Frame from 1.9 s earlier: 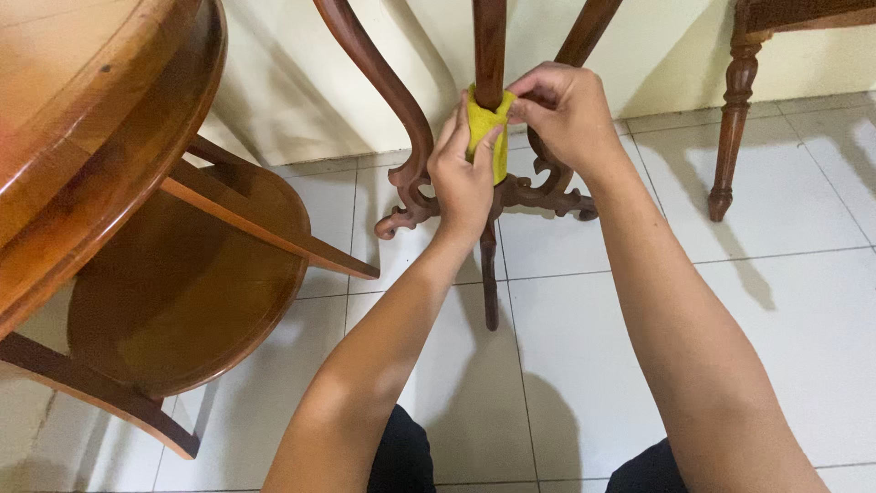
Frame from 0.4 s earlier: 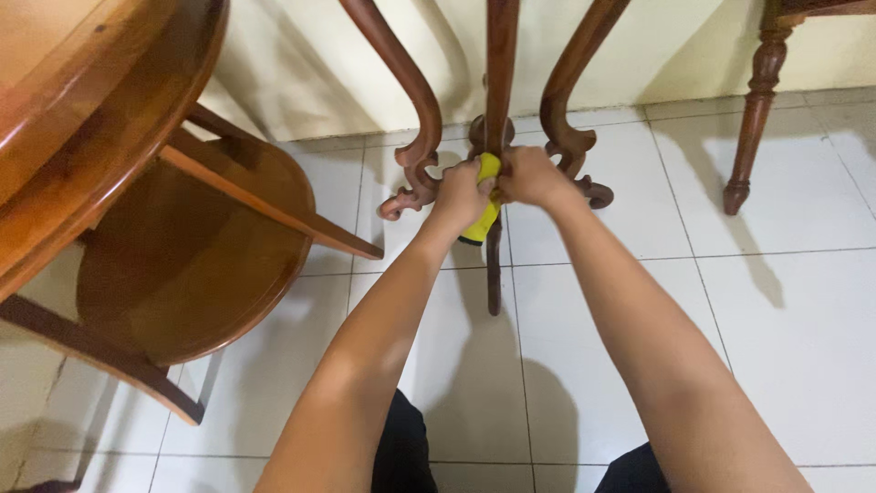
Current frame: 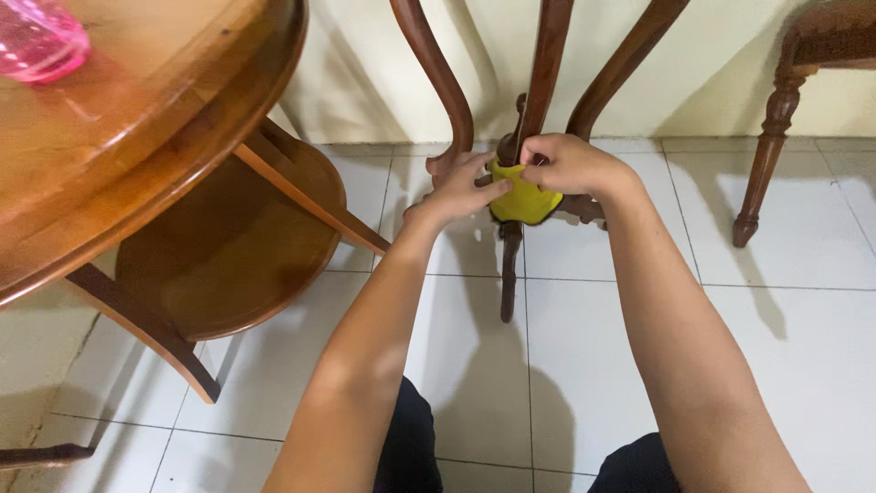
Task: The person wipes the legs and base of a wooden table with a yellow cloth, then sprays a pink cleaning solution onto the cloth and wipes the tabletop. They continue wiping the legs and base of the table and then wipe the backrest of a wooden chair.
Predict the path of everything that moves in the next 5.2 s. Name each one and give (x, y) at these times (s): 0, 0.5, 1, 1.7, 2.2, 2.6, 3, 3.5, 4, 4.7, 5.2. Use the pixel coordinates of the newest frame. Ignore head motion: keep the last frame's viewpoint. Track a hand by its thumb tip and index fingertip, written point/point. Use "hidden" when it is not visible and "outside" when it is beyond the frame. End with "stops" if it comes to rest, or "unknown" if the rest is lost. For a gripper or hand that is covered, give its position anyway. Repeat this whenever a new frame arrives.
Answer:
yellow cloth with black trim: (521, 194) (460, 165) (419, 164) (344, 94) outside outside hidden hidden hidden hidden hidden
pink spray bottle: (33, 36) (33, 36) (33, 36) (33, 36) (33, 36) outside outside hidden hidden outside outside
left hand: (506, 185)/(492, 155) (454, 130)/(459, 128) (403, 123)/(413, 125) (312, 60)/(309, 45) outside outside unknown
right hand: (527, 176)/(526, 172) (456, 126)/(458, 120) (410, 117)/(429, 115) (315, 26)/(340, 22) outside outside unknown

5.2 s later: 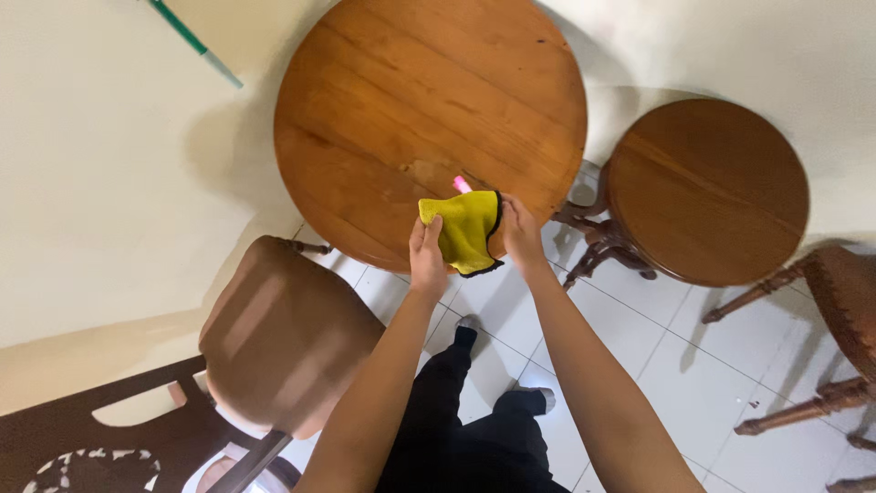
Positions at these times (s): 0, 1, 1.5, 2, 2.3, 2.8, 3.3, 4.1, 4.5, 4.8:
yellow cloth with black trim: (464, 231) (770, 388) (742, 394) (704, 366) (671, 340) (673, 312) (689, 315) (691, 308) (696, 301) (698, 296)
left hand: (436, 217)/(443, 207) (778, 393)/(762, 337) (728, 384)/(727, 363) (663, 342)/(659, 328) (647, 315)/(646, 303) (659, 294)/(661, 283) (672, 303)/(680, 289) stops
right hand: (506, 205)/(496, 198) (796, 392)/(781, 366) (766, 392)/(766, 378) (724, 365)/(721, 353) (684, 336)/(683, 328) (676, 312)/(684, 307) (684, 316)/(695, 321) (687, 310)/(696, 312) (690, 306)/(700, 304) (687, 299)/(697, 296)

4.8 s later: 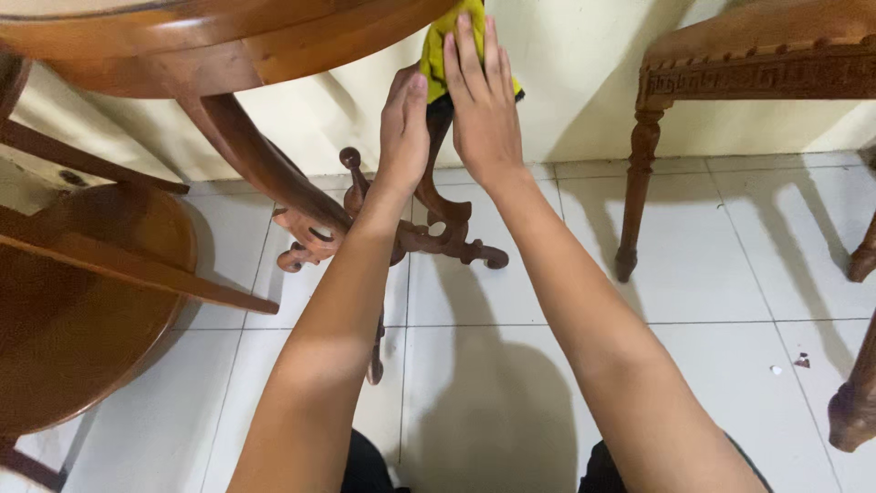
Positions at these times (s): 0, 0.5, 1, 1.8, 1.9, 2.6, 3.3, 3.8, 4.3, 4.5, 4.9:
yellow cloth with black trim: (458, 55) (470, 61) (477, 71) (457, 57) (455, 58) (450, 52) (456, 70) (459, 96) (471, 100) (475, 70) (475, 84)
left hand: (416, 80)/(436, 69) (439, 92)/(439, 57) (458, 96)/(447, 44) (442, 86)/(446, 67) (442, 87)/(448, 71) (429, 81)/(432, 56) (429, 81)/(429, 49) (435, 88)/(439, 66) (438, 89)/(441, 63) stops
right hand: (466, 96)/(450, 46) (467, 93)/(484, 37) (472, 48)/(488, 28) (472, 82)/(476, 27) (468, 93)/(462, 32) (470, 91)/(462, 23) (461, 117)/(460, 52) (458, 141)/(456, 77) (454, 102)/(455, 91) (465, 67)/(468, 58) (462, 74)/(454, 73)

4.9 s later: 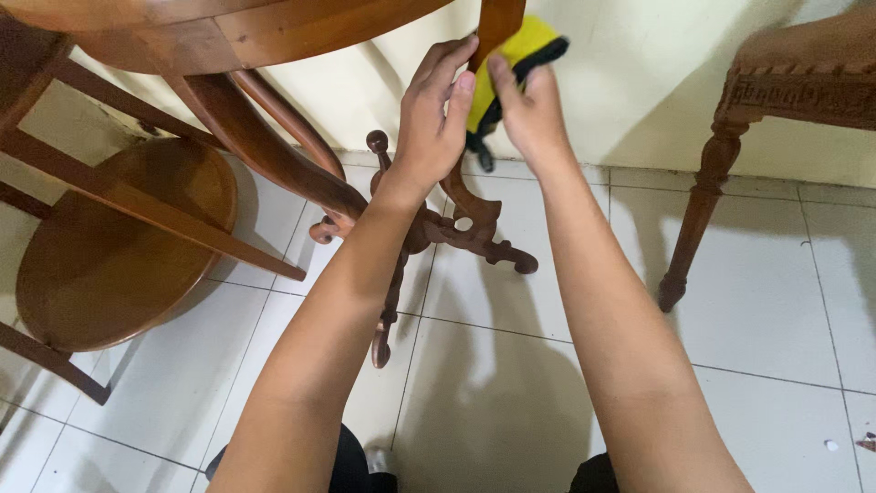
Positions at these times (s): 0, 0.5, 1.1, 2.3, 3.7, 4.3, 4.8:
yellow cloth with black trim: (512, 66) (501, 76) (506, 54) (486, 53) (507, 71) (493, 64) (489, 74)
left hand: (467, 74)/(474, 39) (450, 64)/(468, 41) (455, 67)/(473, 42) (459, 66)/(459, 31) (464, 70)/(474, 45) (451, 54)/(464, 32) (464, 64)/(469, 40)
right hand: (497, 55)/(490, 53) (478, 81)/(479, 63) (478, 67)/(492, 52) (471, 90)/(470, 35) (476, 93)/(477, 75) (472, 89)/(465, 41) (471, 113)/(460, 61)

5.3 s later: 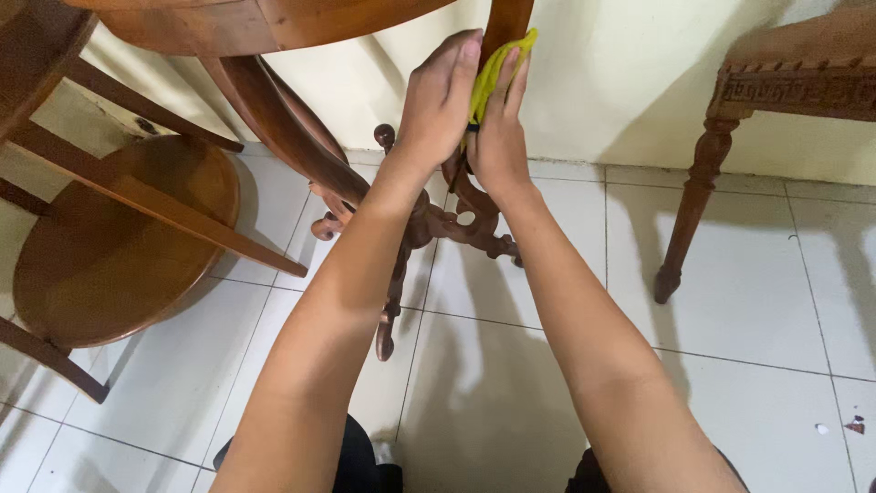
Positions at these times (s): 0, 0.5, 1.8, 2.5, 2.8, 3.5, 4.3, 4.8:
yellow cloth with black trim: (497, 74) (480, 126) (484, 64) (492, 70) (515, 81) (527, 96) (543, 65) (519, 78)
left hand: (467, 48)/(476, 35) (461, 47)/(474, 44) (478, 96)/(461, 53) (467, 75)/(463, 62) (475, 101)/(470, 77) (486, 96)/(482, 66) (498, 95)/(486, 53) (467, 104)/(472, 88)
right hand: (480, 122)/(520, 48) (461, 120)/(464, 105) (473, 95)/(471, 34) (508, 117)/(504, 54) (492, 120)/(478, 74) (485, 147)/(478, 110) (497, 100)/(498, 48) (488, 128)/(474, 76)

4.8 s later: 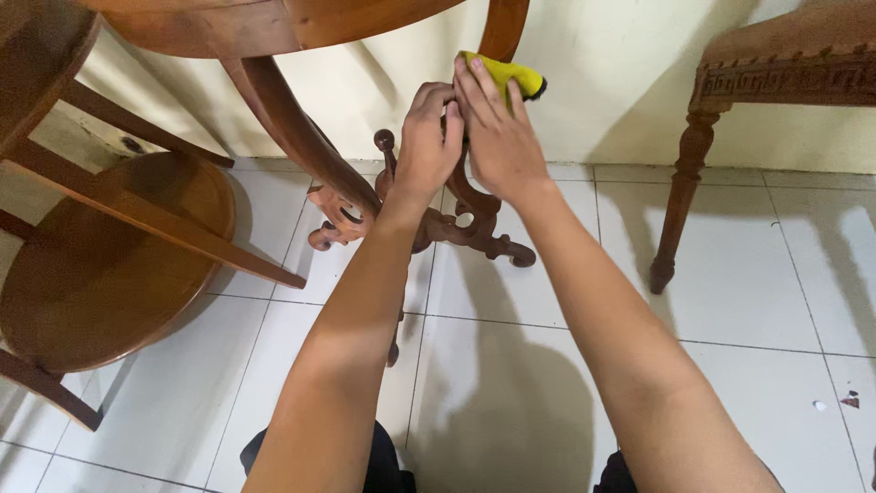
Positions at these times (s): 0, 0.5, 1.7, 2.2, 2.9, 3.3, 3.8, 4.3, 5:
yellow cloth with black trim: (504, 78) (494, 90) (493, 92) (517, 55) (477, 88) (452, 99) (477, 103) stops
left hand: (454, 104)/(458, 89) (451, 107)/(456, 90) (461, 110)/(458, 97) (491, 91)/(478, 47) (472, 80)/(465, 73) (467, 83)/(463, 87) (473, 85)/(464, 83) (462, 84)/(459, 83) (452, 77)/(452, 81)
right hand: (475, 127)/(460, 77) (452, 149)/(451, 105) (451, 138)/(458, 86) (471, 103)/(484, 45) (460, 118)/(468, 74) (483, 110)/(476, 73) (494, 115)/(483, 84) (491, 115)/(480, 81) (488, 104)/(502, 71)

